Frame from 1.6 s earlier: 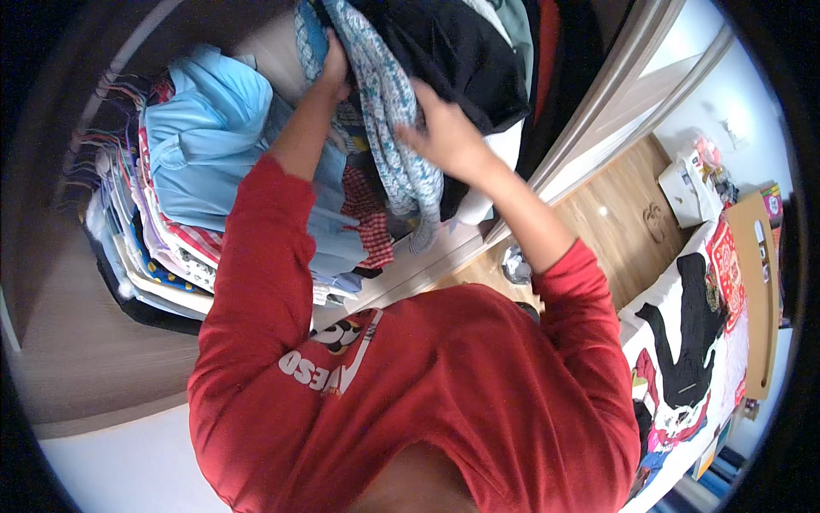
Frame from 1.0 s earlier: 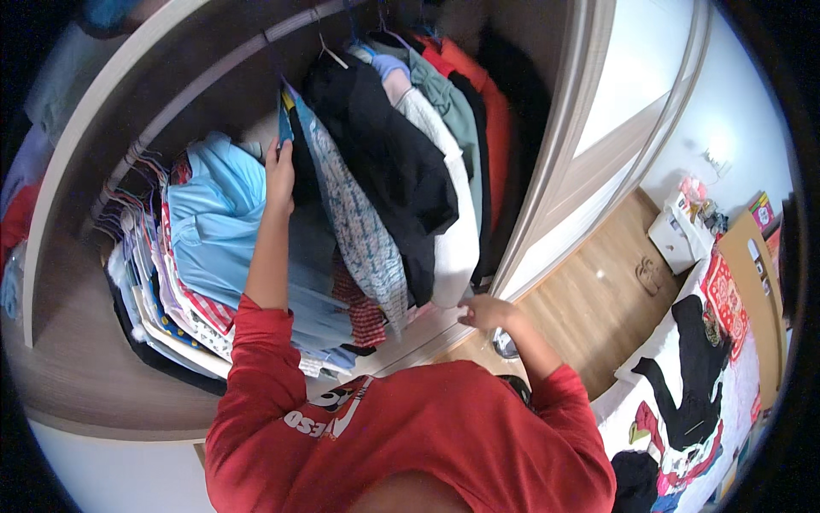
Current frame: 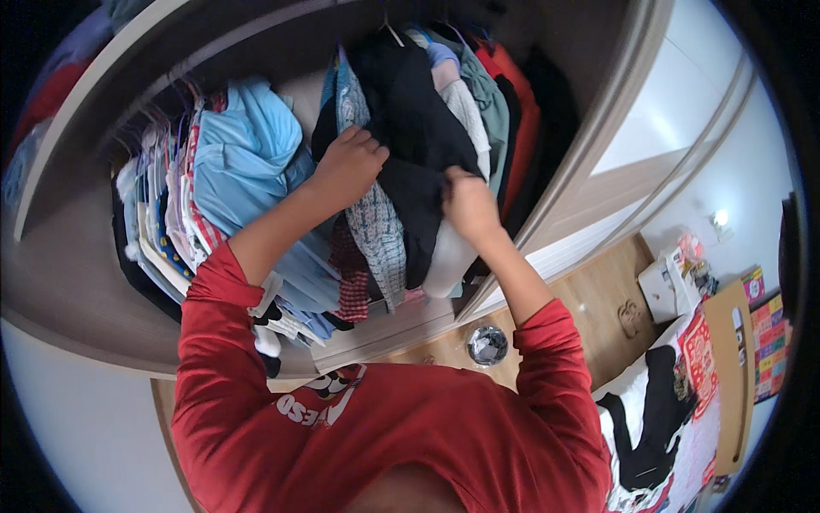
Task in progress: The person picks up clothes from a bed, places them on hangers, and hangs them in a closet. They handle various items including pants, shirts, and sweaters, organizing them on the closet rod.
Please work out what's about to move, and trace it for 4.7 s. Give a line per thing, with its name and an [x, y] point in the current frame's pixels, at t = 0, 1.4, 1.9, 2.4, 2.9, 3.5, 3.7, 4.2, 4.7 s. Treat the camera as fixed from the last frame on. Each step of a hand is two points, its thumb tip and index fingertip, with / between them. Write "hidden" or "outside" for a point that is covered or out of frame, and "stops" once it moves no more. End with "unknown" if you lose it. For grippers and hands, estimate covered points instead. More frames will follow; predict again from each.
black jacket: [413, 147] [410, 132] [405, 154] [419, 149] [289, 187] stops
left hand: [380, 166]/[381, 155] [384, 112]/[383, 113] [385, 130]/[385, 132] [393, 96]/[398, 92] [392, 291]/[398, 284] [446, 432]/[441, 427] [453, 443]/[448, 439] [506, 459]/[501, 461] [535, 474]/[530, 479]
right hand: [450, 188]/[451, 180] [413, 173]/[410, 145] [467, 219]/[459, 211] [547, 316]/[541, 311] [532, 423]/[531, 417] [538, 445]/[537, 442] [553, 447]/[553, 445] [569, 458]/[566, 461] [629, 487]/[628, 488]

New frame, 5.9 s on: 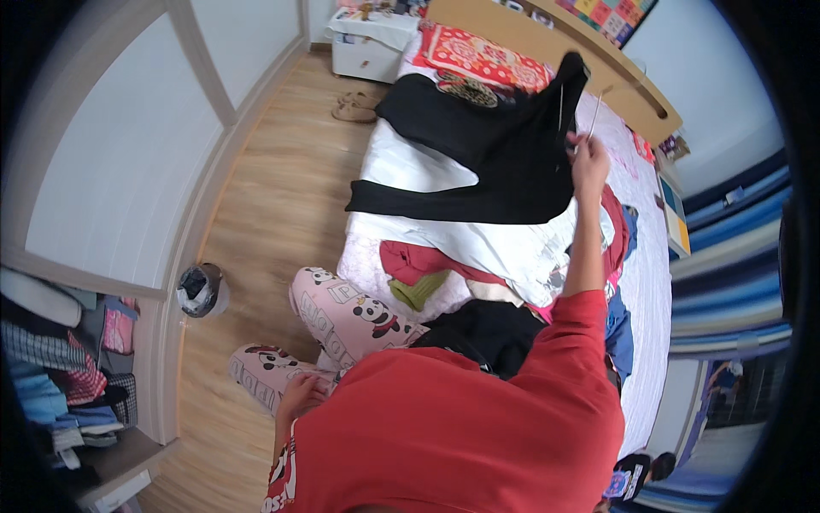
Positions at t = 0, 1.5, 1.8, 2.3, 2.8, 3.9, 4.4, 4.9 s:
black long-sleeved top on a metal hanger: [519, 154] [82, 223] [96, 200] [160, 107] [126, 85] [132, 188] [138, 128] [128, 149]
left hand: [315, 376]/[318, 377] [150, 404]/[146, 393] [162, 397]/[157, 386] [195, 388]/[193, 377] [156, 411]/[138, 357] [48, 377]/[46, 358] [135, 381]/[138, 367] [130, 385]/[125, 370]

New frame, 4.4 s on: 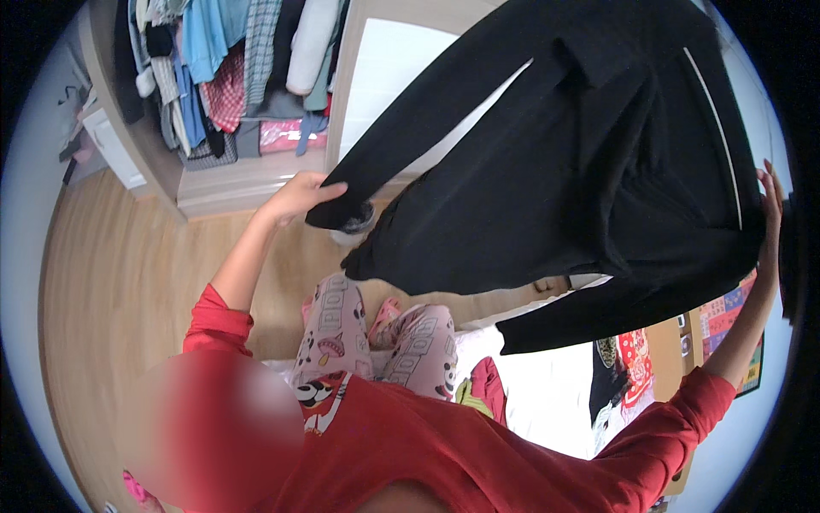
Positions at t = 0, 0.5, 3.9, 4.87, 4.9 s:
black long-sleeved top on a metal hanger: [577, 173] [574, 178] [300, 102] hidden hidden
white skirt on a pink hanger: [551, 391] [551, 391] [667, 199] hidden hidden
left hand: [345, 189]/[352, 189] [405, 203]/[404, 192] outside unknown
right hand: [767, 184]/[765, 161] [757, 165]/[752, 137] [760, 170]/[755, 168] outside outside

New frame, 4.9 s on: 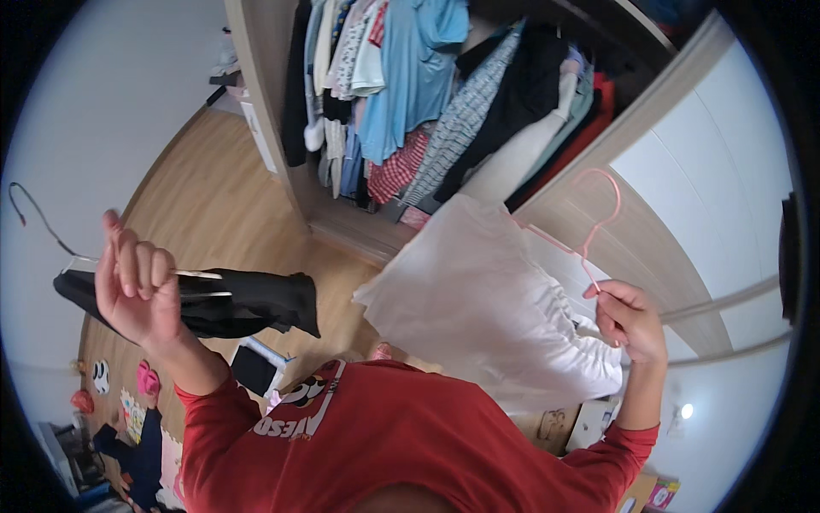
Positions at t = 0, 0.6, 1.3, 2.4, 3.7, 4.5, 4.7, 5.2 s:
black long-sleeved top on a metal hanger: [237, 303] [216, 186] [168, 139] [270, 147] [299, 151] [336, 148] [338, 152] [346, 147]
white skirt on a pink hanger: [487, 298] [388, 184] [259, 125] [278, 130] [314, 135] [364, 130] [371, 135] [373, 131]
black jacket: [519, 96] [519, 96] [519, 96] [519, 96] [525, 85] [531, 80] stops
light blue blouse: [413, 71] [413, 71] [413, 71] [414, 45] [471, 60] stops
left hand: [109, 243]/[111, 221] [133, 182]/[134, 193] [208, 146]/[235, 133] [211, 137]/[216, 139] [217, 125]/[221, 126] [242, 107]/[244, 103] [247, 107]/[248, 103] [258, 102]/[260, 98]
right hand: [605, 296]/[594, 299] [481, 164]/[472, 165] [289, 149]/[280, 147] outside [537, 24]/[542, 23] [576, 50]/[581, 53] [581, 52]/[585, 55] [586, 55]/[591, 51]

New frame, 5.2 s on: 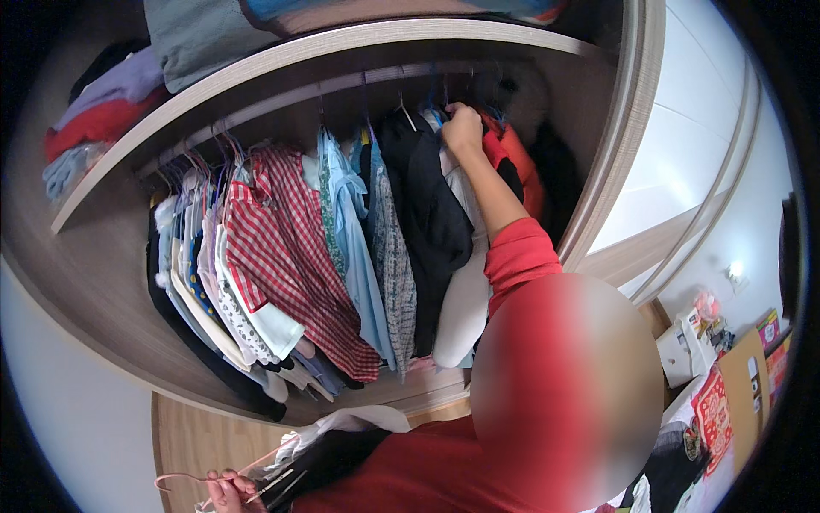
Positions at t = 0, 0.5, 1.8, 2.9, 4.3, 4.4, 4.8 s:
black long-sleeved top on a metal hanger: [327, 459] [326, 460] [300, 467] [286, 500] [291, 499] [282, 501] [266, 506]
white skirt on a pink hanger: [333, 422] [324, 431] [299, 446] [283, 489] [356, 451] [375, 454] [404, 404]
blue tweed jacket: [391, 256] [391, 256] [400, 264] [340, 342] stops
black jacket: [427, 212] [423, 207] [395, 263] stops
light blue blouse: [355, 244] [355, 244] [359, 264] [261, 385] stops
left hand: [223, 484]/[218, 473] [218, 488]/[216, 477] [227, 494]/[223, 487] [253, 512]/[263, 506] [245, 491]/[249, 474] [240, 496]/[246, 485] [235, 503]/[240, 499]
right hand: [454, 118]/[454, 107] [414, 113]/[413, 111] [326, 149]/[317, 139] [329, 337]/[322, 331] [411, 451]/[411, 450] [465, 456]/[462, 453] [448, 372]/[446, 362]

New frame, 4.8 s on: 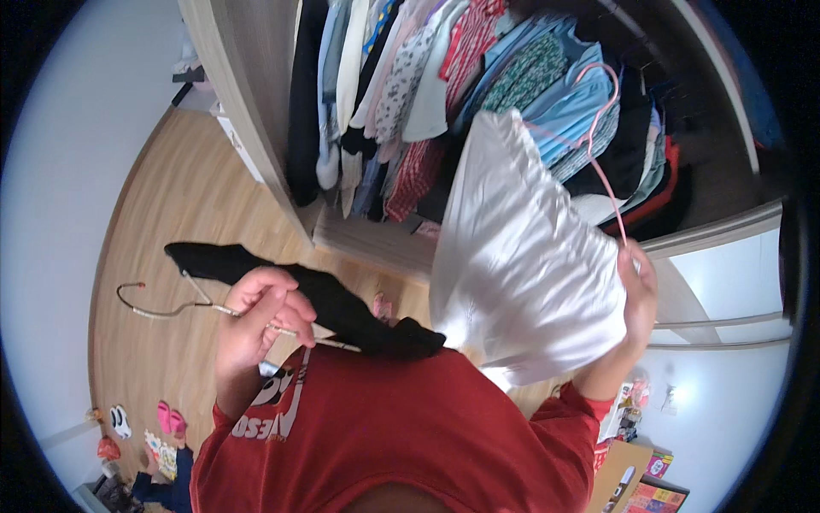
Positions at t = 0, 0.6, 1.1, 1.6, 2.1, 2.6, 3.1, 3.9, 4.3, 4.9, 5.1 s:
black long-sleeved top on a metal hanger: [327, 301] [326, 324] [316, 327] [306, 325] [297, 313] [338, 310] [483, 330] [522, 270] [539, 283] [490, 341] [486, 333]
white skirt on a pink hanger: [525, 256] [493, 125] [491, 106] [476, 121] [471, 92] [471, 92] [471, 92] [471, 92] [471, 92] [420, 161] [432, 166]
red checked shirt: [448, 96] [448, 96] [448, 96] [448, 96] [448, 96] [448, 96] [448, 96] [448, 96] [457, 64] [521, 87] [514, 74]
white floral top: [400, 83] [400, 83] [400, 83] [400, 83] [400, 83] [400, 83] [400, 83] [400, 83] [412, 90] [462, 105] [467, 111]
pale mint T-shirt: [428, 96] [428, 96] [428, 96] [428, 96] [428, 96] [428, 96] [428, 96] [428, 96] [439, 104] [481, 134] [496, 132]
left hand: [275, 285]/[288, 279] [236, 323]/[245, 311] [230, 337]/[235, 326] [234, 334]/[240, 323] [242, 265]/[256, 254] [331, 264]/[352, 249] [415, 264]/[429, 267] [471, 23]/outside [490, 21]/outside [520, 40]/[517, 31] [516, 32]/[520, 24]
right hand: [623, 252]/[613, 245] [571, 22]/[574, 29] [558, 31]/[564, 35] [511, 3]/[521, 6] [393, 231]/[369, 199] [387, 341]/[389, 330] [545, 386]/[546, 373] [597, 389]/[604, 370] [607, 416]/[610, 395] [592, 451]/[595, 432] [591, 448]/[593, 431]

